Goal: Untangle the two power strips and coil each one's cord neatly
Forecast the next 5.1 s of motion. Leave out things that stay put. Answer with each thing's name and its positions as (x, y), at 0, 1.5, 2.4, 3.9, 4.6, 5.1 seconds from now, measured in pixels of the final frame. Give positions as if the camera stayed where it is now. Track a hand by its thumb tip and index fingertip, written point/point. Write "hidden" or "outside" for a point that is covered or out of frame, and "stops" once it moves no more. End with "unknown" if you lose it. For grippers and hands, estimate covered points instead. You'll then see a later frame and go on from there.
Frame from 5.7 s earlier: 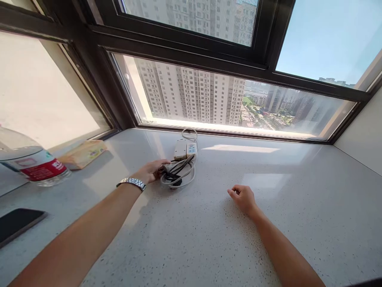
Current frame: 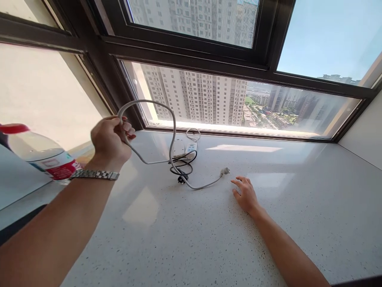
left hand: (119, 116)/(122, 120) (174, 147)/(167, 150) (162, 153)/(163, 152) (188, 174)/(188, 176) unknown

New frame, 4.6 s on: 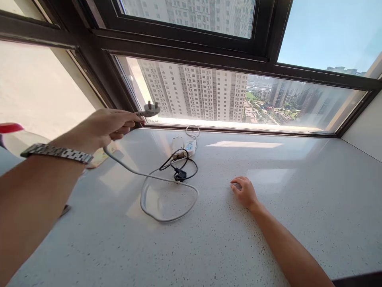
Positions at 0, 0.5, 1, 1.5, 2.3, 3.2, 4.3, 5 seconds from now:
cream power strip with black cord: (178, 150) (178, 150) (178, 150) (178, 150) (178, 150) (175, 158) stops
right hand: (233, 185)/(230, 184) (233, 184)/(231, 184) (233, 185)/(231, 184) (233, 185)/(231, 184) (234, 183)/(232, 182) (198, 156)/(199, 161) (218, 153)/(218, 160) (197, 168)/(201, 164)

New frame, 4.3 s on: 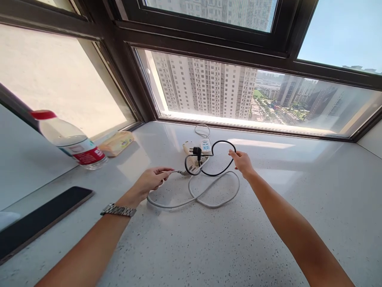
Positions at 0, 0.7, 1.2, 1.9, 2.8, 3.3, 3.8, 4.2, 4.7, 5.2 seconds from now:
white power strip with grey cord: (206, 147) (206, 147) (206, 147) (205, 148) (206, 149) (211, 152) (272, 156) (332, 176) (322, 177) (320, 175)
cream power strip with black cord: (191, 154) (190, 152) (190, 152) (192, 154) (191, 152) (190, 154) (195, 159) (195, 165) (205, 160) (173, 130)
left hand: (173, 172)/(174, 172) (190, 166)/(197, 164) (198, 163)/(197, 161) (178, 162)/(170, 166) (178, 165)/(167, 171) (174, 164)/(161, 171) (170, 160)/(155, 169) (139, 161)/(128, 172) (204, 179)/(207, 173) (219, 170)/(223, 159)
right hand: (229, 149)/(229, 157) (209, 163)/(212, 159) (220, 155)/(220, 158) (231, 158)/(230, 153) (223, 164)/(223, 152) (214, 159)/(206, 153) (267, 155)/(264, 152) (322, 169)/(320, 168) (311, 176)/(313, 171) (305, 185)/(300, 176)

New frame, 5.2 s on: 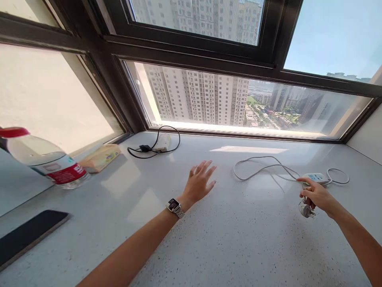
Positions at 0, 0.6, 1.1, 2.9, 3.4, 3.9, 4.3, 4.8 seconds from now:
white power strip with grey cord: (315, 179) (319, 181) (314, 176) (298, 175) (282, 178) (243, 197) (240, 185) (234, 167)
left hand: (214, 180)/(217, 168) (188, 136)/(200, 158) (126, 127)/(128, 150) unknown
right hand: (301, 190)/(296, 182) (231, 174)/(230, 176) (261, 164)/(272, 169) (236, 180)/(244, 186) (260, 147)/(256, 149) (254, 148)/(244, 152) (211, 183)/(218, 169) (227, 195)/(229, 198)

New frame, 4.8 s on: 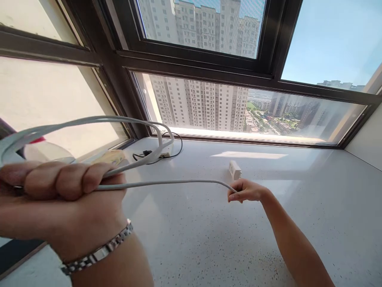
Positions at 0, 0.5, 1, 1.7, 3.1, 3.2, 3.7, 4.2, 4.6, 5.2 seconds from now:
white power strip with grey cord: (235, 171) (262, 175) (245, 225) (261, 223) (233, 234) (228, 235) (230, 210) (229, 192) (230, 191) (234, 195)
right hand: (229, 199)/(231, 202) (252, 163)/(259, 172) (280, 149)/(261, 153) (281, 148)/(278, 156) (254, 176)/(252, 153) (254, 175)/(249, 161) (255, 162)/(251, 167) (231, 188)/(238, 167) (228, 189)/(237, 174) (224, 194)/(228, 175)

